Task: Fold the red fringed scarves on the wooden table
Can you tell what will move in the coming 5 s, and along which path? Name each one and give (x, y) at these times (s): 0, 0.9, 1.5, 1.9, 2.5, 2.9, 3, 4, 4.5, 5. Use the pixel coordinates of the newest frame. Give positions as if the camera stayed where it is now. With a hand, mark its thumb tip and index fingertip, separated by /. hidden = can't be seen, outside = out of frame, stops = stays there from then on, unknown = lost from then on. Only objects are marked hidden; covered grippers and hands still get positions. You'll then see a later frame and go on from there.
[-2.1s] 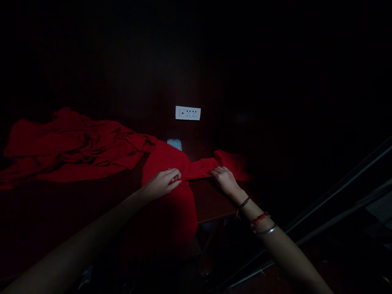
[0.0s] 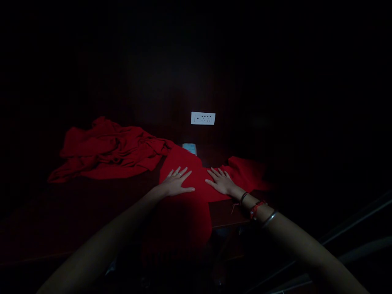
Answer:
right hand: (207, 181)/(209, 171) (210, 198)/(206, 182) (237, 169)/(240, 164) (244, 137)/(243, 137) (237, 195)/(227, 190) (239, 190)/(234, 189) (240, 188)/(237, 188) unknown

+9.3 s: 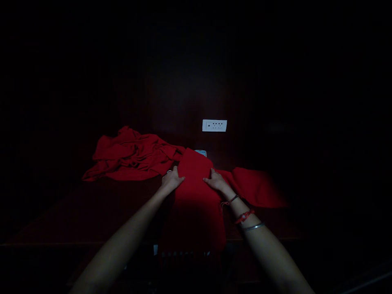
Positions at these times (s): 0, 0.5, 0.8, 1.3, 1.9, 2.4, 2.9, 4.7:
left hand: (184, 177)/(177, 170) (183, 178)/(179, 174) (185, 177)/(181, 173) (195, 186)/(190, 174) (194, 183)/(186, 173) unknown
right hand: (204, 179)/(210, 170) (209, 177)/(215, 169) (211, 175)/(215, 166) (209, 178)/(219, 173) (209, 175)/(213, 173) (209, 174)/(213, 166) (207, 174)/(213, 172) (210, 171)/(212, 164)

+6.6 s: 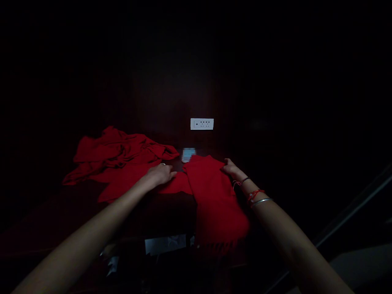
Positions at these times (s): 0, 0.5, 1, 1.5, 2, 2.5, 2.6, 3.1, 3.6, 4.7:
left hand: (173, 172)/(171, 171) (190, 156)/(189, 148) (186, 157)/(186, 153) (184, 162)/(179, 156) (183, 188)/(181, 174) (184, 196)/(178, 177) (183, 198)/(179, 177) (185, 204)/(187, 192) (181, 197)/(177, 179) (197, 186)/(189, 172)
right hand: (222, 171)/(224, 160) (221, 167)/(222, 156) (214, 161)/(215, 153) (207, 166)/(207, 159) (196, 181)/(197, 170) (196, 186)/(197, 187) (204, 176)/(204, 179) (191, 195)/(192, 184) (212, 172)/(210, 175) (224, 180)/(230, 174)

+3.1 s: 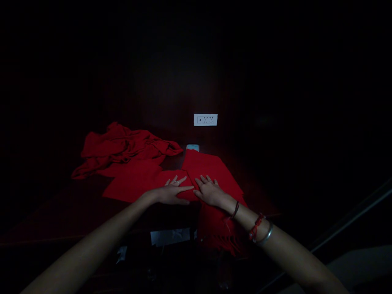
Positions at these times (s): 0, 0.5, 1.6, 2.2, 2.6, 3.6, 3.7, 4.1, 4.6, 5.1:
red fringed scarf: (207, 191) (213, 191) (209, 191) (208, 191) (208, 191) (214, 191) (213, 190) (218, 191) stops
left hand: (189, 199)/(191, 187) (185, 192)/(181, 175) (201, 182)/(193, 168) (195, 178)/(188, 166) (198, 178)/(186, 165) (203, 179)/(196, 170) (203, 175)/(197, 168) (203, 180)/(194, 170) (198, 181)/(191, 173) (191, 190)/(186, 180)
right hand: (195, 190)/(196, 179) (216, 167)/(213, 171) (228, 176)/(234, 170) (226, 175)/(231, 161) (228, 187)/(229, 174) (219, 170)/(224, 162) (221, 170)/(224, 161) (229, 166)/(229, 160) (203, 176)/(203, 169) (203, 174)/(206, 167)

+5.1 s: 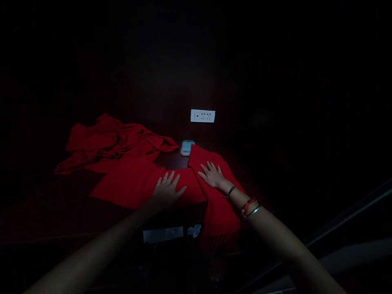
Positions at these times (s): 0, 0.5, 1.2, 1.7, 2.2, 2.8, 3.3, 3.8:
red fringed scarf: (211, 189) (214, 192) (211, 194) (207, 192) (206, 187) (203, 186) (207, 183) (204, 184)
left hand: (186, 189)/(181, 178) (186, 188)/(178, 176) (183, 191)/(176, 178) (181, 182)/(178, 172) (187, 159)/(188, 158) (191, 163)/(197, 153) (194, 157)/(190, 152) unknown
right hand: (199, 173)/(202, 165) (206, 174)/(204, 176) (200, 187)/(197, 178) (198, 182)/(197, 171) (202, 148)/(200, 149) (197, 145)/(197, 147) (216, 136)/(212, 136) (207, 142)/(204, 131)

